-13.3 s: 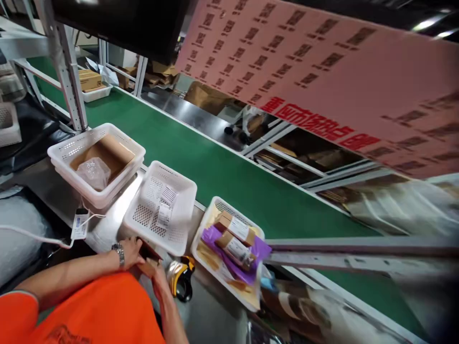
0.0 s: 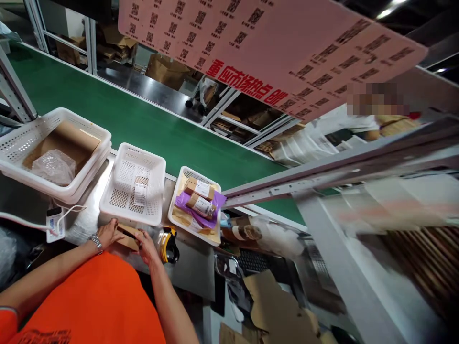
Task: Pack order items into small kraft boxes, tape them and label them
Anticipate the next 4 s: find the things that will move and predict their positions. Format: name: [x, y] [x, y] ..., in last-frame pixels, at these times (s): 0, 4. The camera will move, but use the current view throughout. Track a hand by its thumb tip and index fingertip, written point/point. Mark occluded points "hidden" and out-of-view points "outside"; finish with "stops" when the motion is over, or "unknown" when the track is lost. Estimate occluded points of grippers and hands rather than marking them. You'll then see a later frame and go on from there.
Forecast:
small kraft box: [128, 237] [120, 243]
yellow and black tape dispenser: [169, 246] [139, 253]
left hand: [121, 236]/[119, 224] [114, 230]/[114, 225]
right hand: [134, 231]/[136, 231] [141, 265]/[139, 247]

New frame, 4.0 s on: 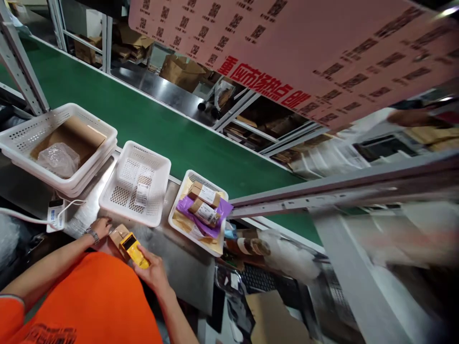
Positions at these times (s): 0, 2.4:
yellow and black tape dispenser: [134, 252] [154, 251]
left hand: [112, 226]/[113, 221] [119, 227]/[115, 232]
right hand: [136, 264]/[135, 246] [141, 195]/[139, 205]

